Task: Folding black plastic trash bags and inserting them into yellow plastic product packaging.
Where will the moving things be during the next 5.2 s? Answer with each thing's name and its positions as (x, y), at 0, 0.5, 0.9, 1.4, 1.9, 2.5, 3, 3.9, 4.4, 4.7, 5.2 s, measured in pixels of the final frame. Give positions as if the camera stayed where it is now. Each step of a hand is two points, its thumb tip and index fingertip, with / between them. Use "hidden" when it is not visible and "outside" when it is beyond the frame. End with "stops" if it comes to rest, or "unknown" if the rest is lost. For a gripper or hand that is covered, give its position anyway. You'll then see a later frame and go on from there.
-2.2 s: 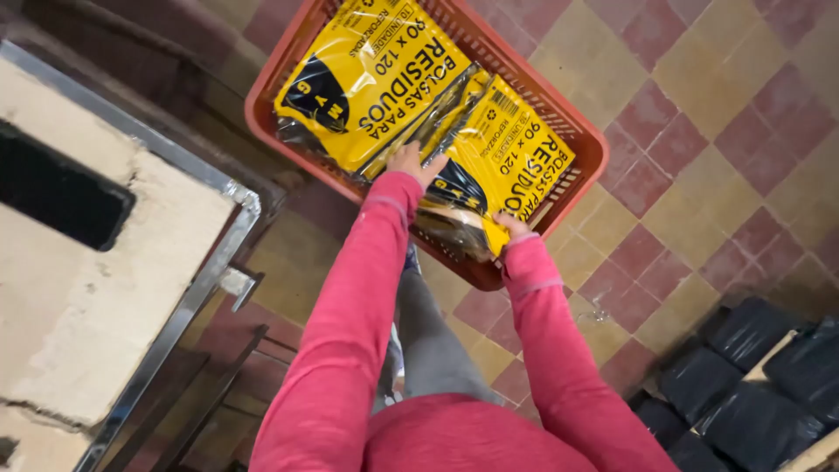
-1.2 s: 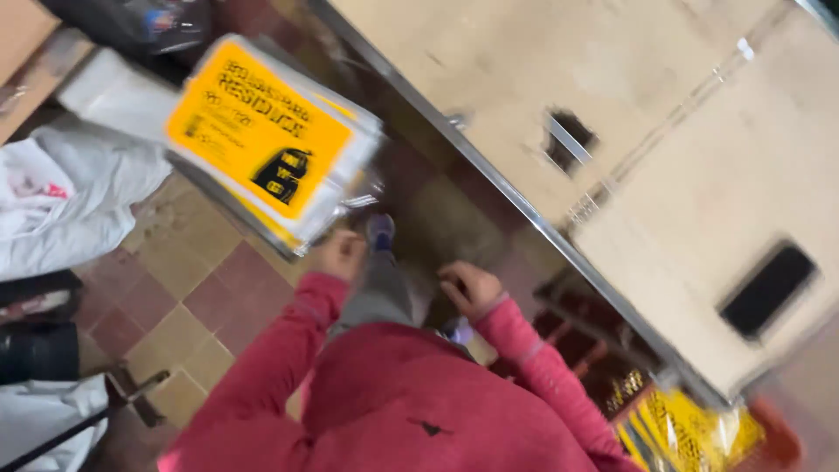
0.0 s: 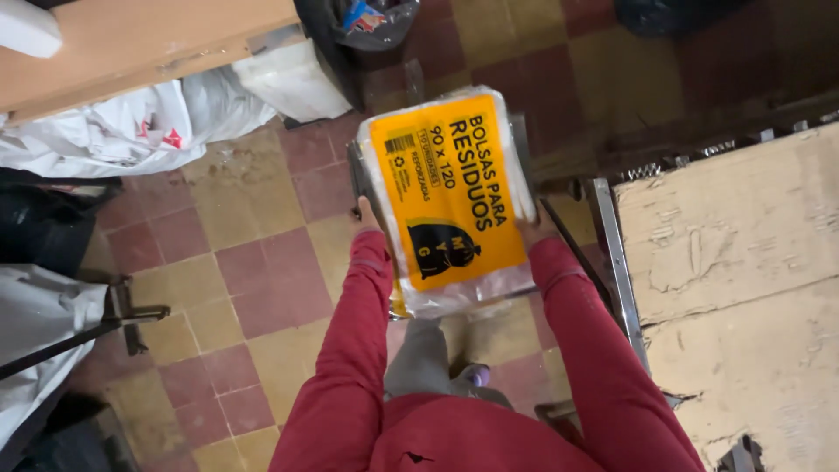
stack of empty yellow packaging sleeves: (443, 199) (480, 174) (539, 175) stops
left hand: (362, 193)/(358, 198) (412, 166)/(378, 152) (641, 386)/(665, 322) outside (684, 452)/(705, 436) (784, 272)/(813, 235) outside outside outside unknown
right hand: (514, 218)/(538, 196) (508, 283)/(516, 265) (617, 297)/(582, 264) outside/(763, 441) outside (790, 466)/outside outside outside outside outside outside

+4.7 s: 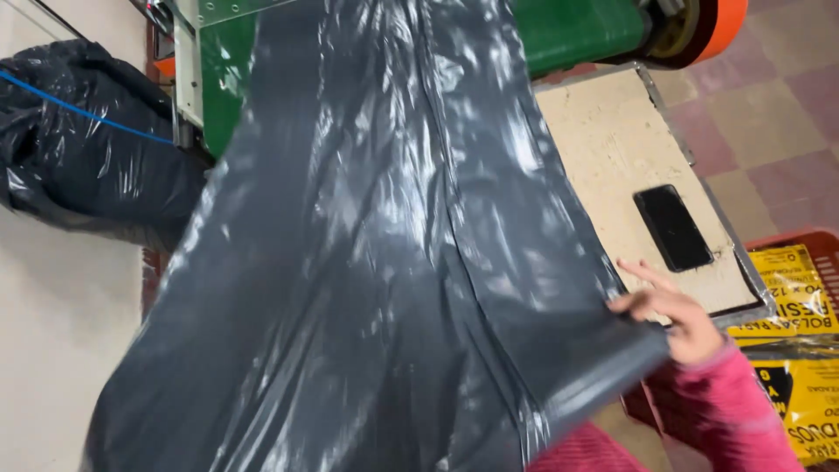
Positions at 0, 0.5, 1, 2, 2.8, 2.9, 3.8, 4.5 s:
black plastic trash bags: (387, 249) (416, 156) (419, 134) (425, 183) (432, 156) (440, 153) (410, 177) (387, 165)
left hand: (8, 401)/(52, 388) (245, 104)/(221, 74) (290, 266)/(288, 270) (429, 273)/(402, 236) (377, 137)/(382, 141) (349, 144)/(371, 157) (280, 176)/(279, 166) (389, 236)/(378, 217)
right hand: (631, 333)/(632, 322) (610, 151)/(595, 159) (597, 215)/(599, 221) (481, 264)/(477, 223) (514, 89)/(521, 86) (526, 91)/(524, 80) (515, 119)/(515, 111) (449, 205)/(447, 191)

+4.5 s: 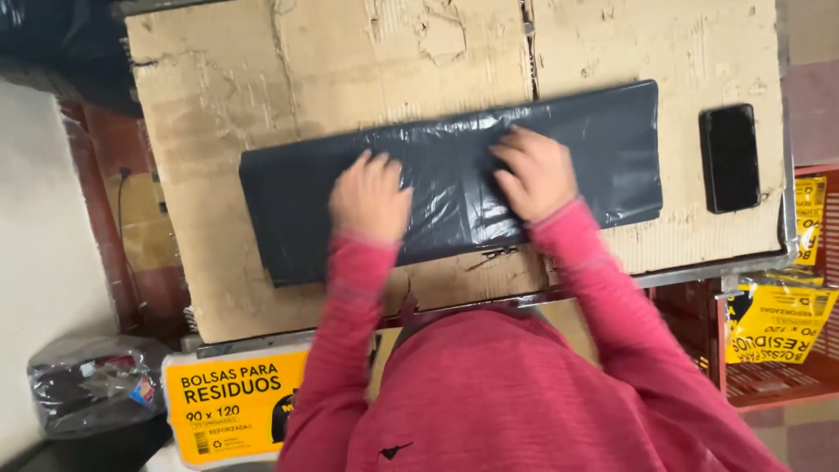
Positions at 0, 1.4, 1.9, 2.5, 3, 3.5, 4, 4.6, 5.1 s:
black plastic trash bags: (452, 184) (528, 199) (552, 161) (571, 188) (592, 103) (613, 130) (573, 224) (541, 200) (463, 204)
yellow packaging sleeve: hidden hidden hidden hidden (286, 363) (281, 356) (330, 162) (383, 126) (405, 75)
left hand: (409, 192)/(395, 164) (468, 189)/(468, 198) (462, 167)/(447, 171) (541, 210)/(527, 197) (370, 357)/(359, 350) (306, 365)/(306, 358) (413, 161)/(412, 148) (401, 207)/(394, 193) (348, 163)/(349, 162)
right hand: (497, 172)/(497, 149) (496, 265)/(492, 254) (532, 242)/(525, 240) (610, 135)/(604, 92) (690, 83)/(693, 113) (711, 103)/(721, 107) (658, 215)/(645, 208) (619, 194)/(606, 180) (517, 266)/(526, 264)

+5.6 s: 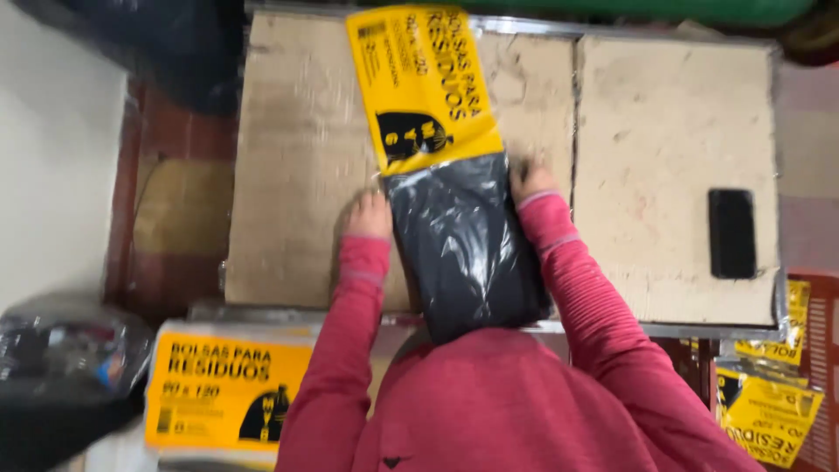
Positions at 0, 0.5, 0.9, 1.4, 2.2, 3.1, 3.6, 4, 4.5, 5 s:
black plastic trash bags: (465, 246) (481, 267) (540, 318) (749, 452) hidden hidden hidden hidden hidden hidden
yellow packaging sleeve: (425, 98) (472, 150) (512, 233) (641, 385) (739, 418) stops
black plastic trash bags: hidden hidden hidden hidden outside (438, 150) (411, 169) (473, 188) (497, 19) (510, 60)
left hand: (386, 202)/(379, 200) (414, 263)/(411, 261) (459, 325)/(446, 331) (494, 147)/(483, 166) (410, 50)/(428, 54) (286, 322)/(295, 295) unknown
right hand: (513, 166)/(521, 166) (549, 237)/(557, 226) (630, 322)/(639, 321) outside (570, 387)/(575, 388) (546, 224)/(602, 196) (585, 264)/(611, 231) (712, 405)/(702, 405) (711, 89)/(719, 71) (659, 213)/(655, 227)

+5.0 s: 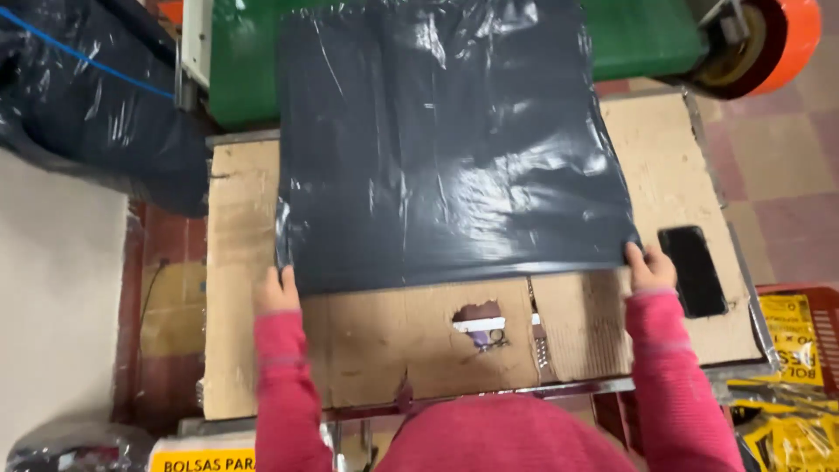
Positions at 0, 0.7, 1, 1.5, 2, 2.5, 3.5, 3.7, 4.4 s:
black plastic trash bags: (446, 151) (451, 217) (451, 214) (465, 212) (458, 225) (451, 209) (474, 235) (464, 248) (546, 246)
left hand: (293, 272)/(283, 277) (379, 314)/(337, 280) (399, 225)/(381, 189) (375, 147)/(391, 158) (288, 188)/(284, 189) (298, 177)/(296, 167) (397, 263)/(358, 232) (355, 307)/(306, 284) (446, 246)/(452, 269)
right hand: (629, 249)/(631, 263) (543, 282)/(563, 241) (508, 195)/(518, 162) (564, 109)/(570, 98) (609, 182)/(599, 175) (619, 146)/(620, 139) (541, 235)/(559, 200) (576, 260)/(601, 231) (553, 313)/(533, 310)

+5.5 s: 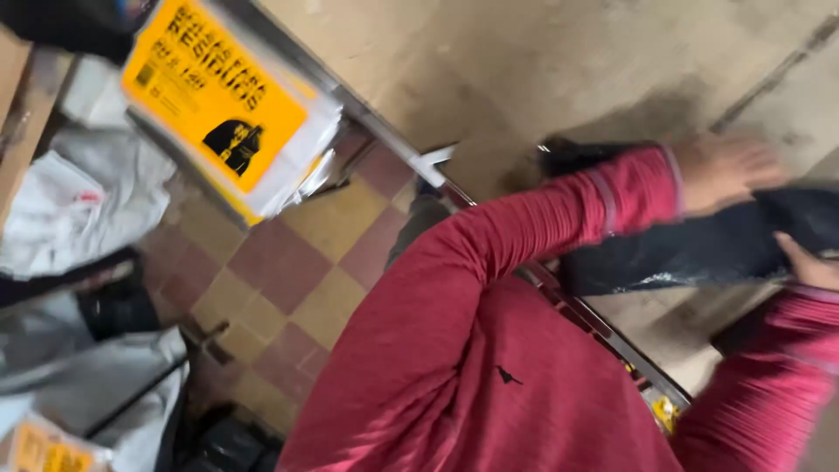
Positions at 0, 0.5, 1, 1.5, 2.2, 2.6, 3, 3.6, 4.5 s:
black plastic trash bags: hidden hidden hidden hidden (579, 221) (565, 210) (559, 167) (539, 205) (484, 98)
yellow packaging sleeve: hidden (229, 118) (254, 112) outside outside outside outside outside outside
left hand: (731, 190)/(763, 169) (324, 184)/(317, 176) (322, 167)/(320, 164) (261, 13)/(263, 14) (513, 80)/(510, 75) (492, 82)/(500, 68) (436, 107)/(428, 94) (441, 50)/(435, 44) (394, 13)/outside

